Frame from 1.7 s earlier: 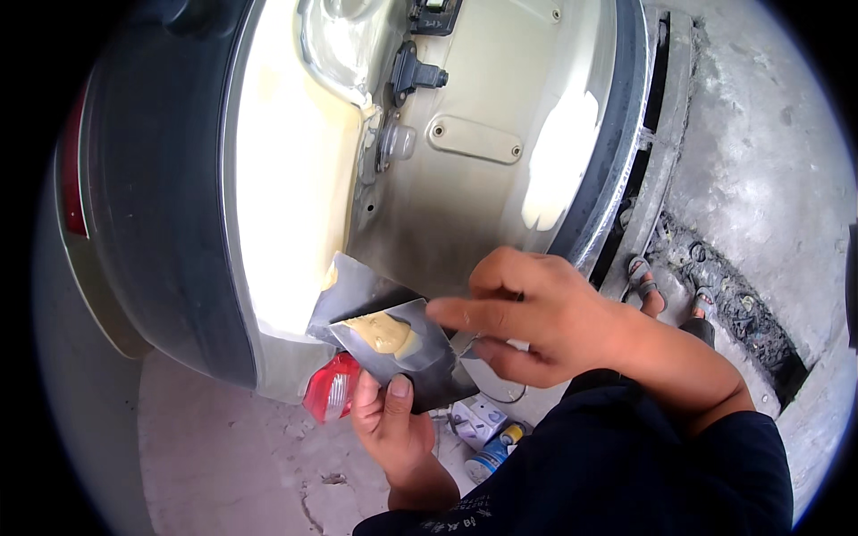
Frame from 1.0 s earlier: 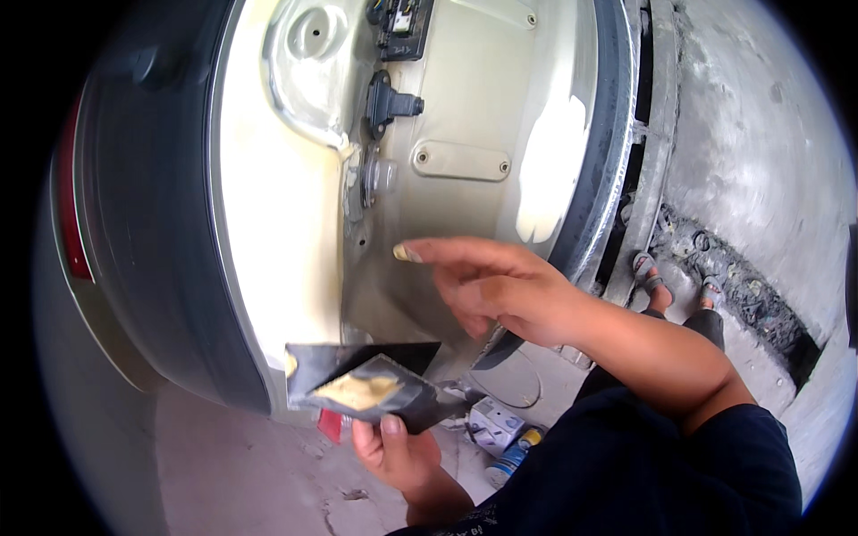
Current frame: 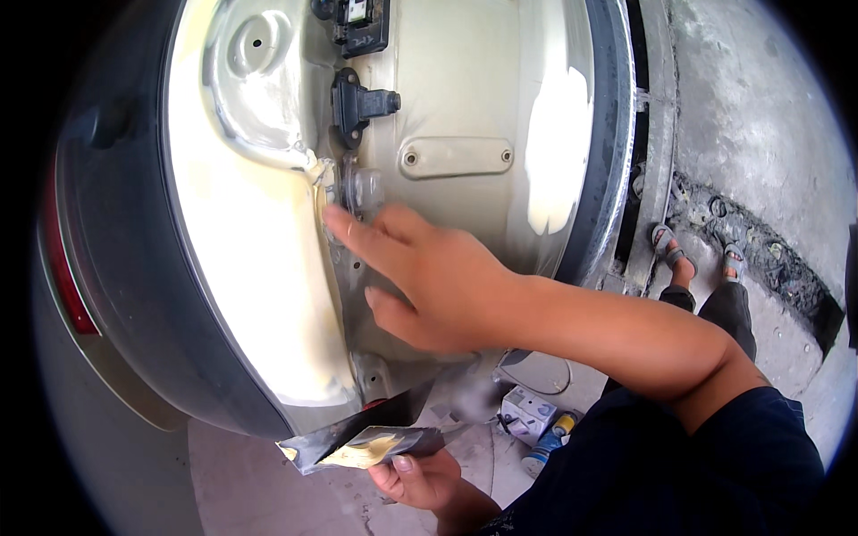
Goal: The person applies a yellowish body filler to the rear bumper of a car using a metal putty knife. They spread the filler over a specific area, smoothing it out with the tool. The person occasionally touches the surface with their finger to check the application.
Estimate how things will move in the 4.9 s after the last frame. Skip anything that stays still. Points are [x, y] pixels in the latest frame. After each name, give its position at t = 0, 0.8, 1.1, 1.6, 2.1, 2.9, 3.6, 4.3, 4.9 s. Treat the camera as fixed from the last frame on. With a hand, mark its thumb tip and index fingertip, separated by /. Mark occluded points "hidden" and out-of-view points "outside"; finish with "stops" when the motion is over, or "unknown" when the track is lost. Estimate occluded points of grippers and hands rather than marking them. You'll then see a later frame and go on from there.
right hand: [386, 296]/[345, 210] [371, 256]/[333, 170] [381, 248]/[346, 169] [385, 249]/[334, 180] [384, 243]/[349, 159] [382, 240]/[333, 167] [364, 285]/[345, 173] [368, 297]/[345, 179] [392, 329]/[340, 240]

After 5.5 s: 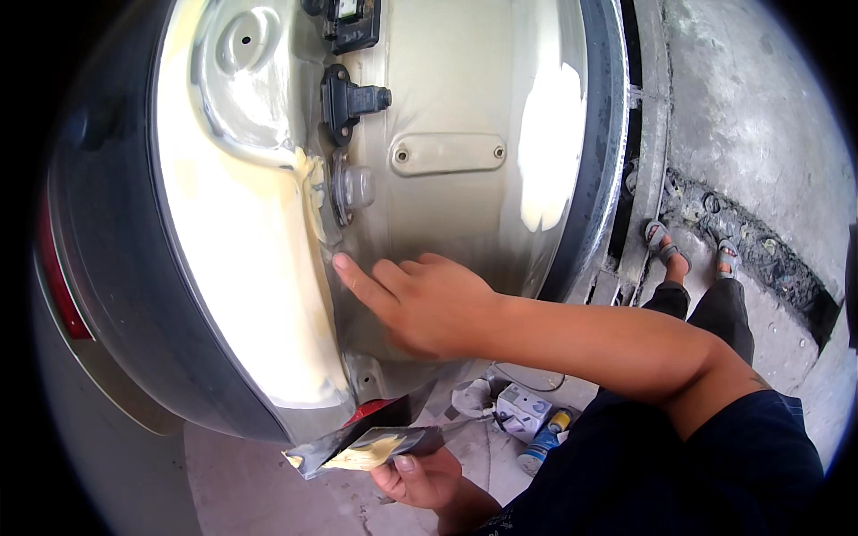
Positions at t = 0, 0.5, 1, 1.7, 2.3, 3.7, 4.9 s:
wide metal putty knife: [382, 446] [384, 448] [374, 464] [374, 480] [376, 477] [373, 480] [507, 480]
dark metal putty knife: [347, 434] [349, 436] [344, 456] [349, 466] [351, 464] [348, 466] [712, 466]
left hand: [404, 464]/[366, 430] [402, 464]/[367, 431] [390, 471]/[352, 444] [393, 489]/[346, 460] [396, 487]/[346, 456] [395, 485]/[343, 452] [523, 505]/[464, 475]
right hand: [402, 317]/[348, 254] [350, 316]/[327, 197] [381, 342]/[334, 251] [349, 294]/[326, 173] [354, 307]/[326, 190] [396, 347]/[360, 261] [745, 460]/[738, 433]

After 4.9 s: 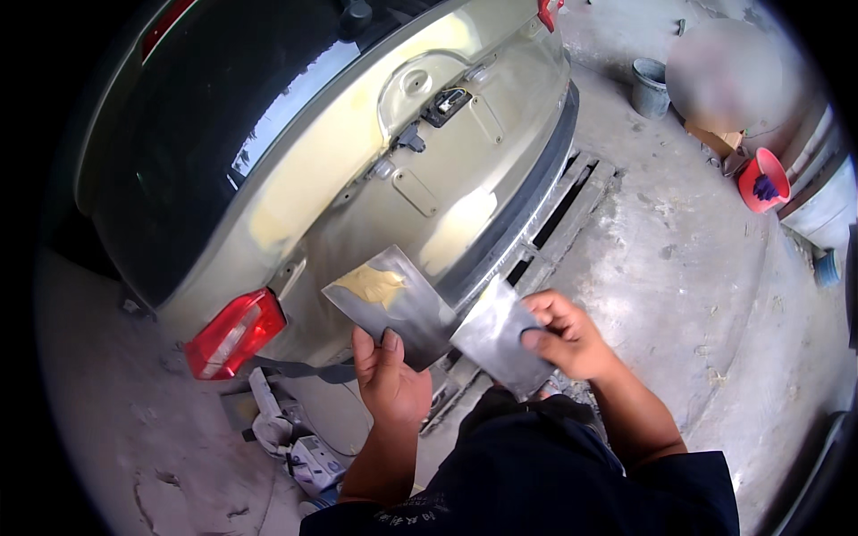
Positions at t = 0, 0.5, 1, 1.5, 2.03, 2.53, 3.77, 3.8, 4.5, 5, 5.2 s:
wide metal putty knife: [393, 307] [417, 329] [436, 346] [425, 318] [486, 289] [586, 232] [558, 253] [559, 252] [556, 258] [556, 253] [558, 247]
dark metal putty knife: [507, 338] [496, 328] [471, 301] [514, 283] [518, 325] [595, 263] [565, 282] [567, 281] [564, 285] [564, 282] [565, 277]
left hand: [391, 338]/[369, 298] [446, 352]/[452, 335] [421, 341]/[430, 322] [414, 325]/[417, 304] [479, 298]/[476, 282] [491, 210]/[474, 178] [479, 219]/[474, 197] [473, 229]/[464, 209] [469, 246]/[478, 223] [512, 200]/[512, 174] [467, 233]/[461, 210]
right hand: [528, 338]/[518, 311] [520, 330]/[507, 299] [509, 326]/[464, 311] [521, 282]/[516, 268] [516, 314]/[514, 311] [596, 250]/[597, 253] [568, 270]/[570, 271] [569, 270]/[571, 271] [566, 275]/[569, 276] [565, 271]/[567, 273] [566, 265]/[568, 268]

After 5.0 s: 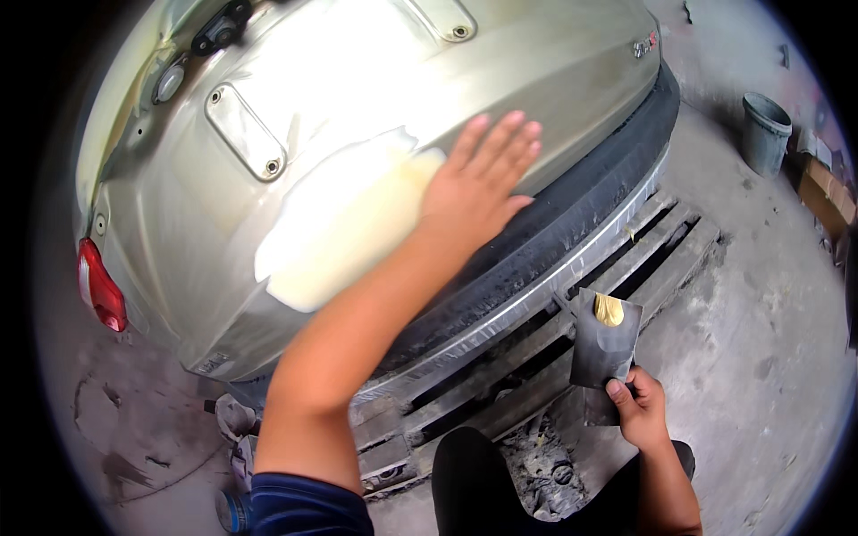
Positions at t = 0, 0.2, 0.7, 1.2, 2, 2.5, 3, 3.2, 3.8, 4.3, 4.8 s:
wide metal putty knife: [605, 340] [612, 330] [604, 325] [612, 320] [605, 322] [601, 328] [612, 329] [592, 331] [457, 396] [419, 378] [420, 372]
dark metal putty knife: [601, 406] [606, 397] [595, 396] [600, 389] [590, 394] [584, 399] [590, 401] [581, 402] [501, 406] [467, 374] [450, 379]
left hand: [527, 200]/[529, 141] [398, 245]/[369, 183] [528, 130]/[513, 70] [272, 304]/[229, 268] [291, 320]/[247, 286] [496, 191]/[485, 127] [334, 293]/[287, 251] [268, 335]/[225, 310] [449, 424]/[444, 413] [418, 415]/[406, 392] [412, 414]/[407, 400]
right hand: [610, 383]/[614, 388] [617, 373]/[619, 379] [608, 370]/[612, 379] [615, 364]/[617, 370] [606, 368]/[609, 374] [601, 375]/[603, 382] [610, 376]/[612, 381] [595, 378]/[596, 383] [495, 427]/[504, 417] [501, 417]/[451, 380] [467, 421]/[443, 391]

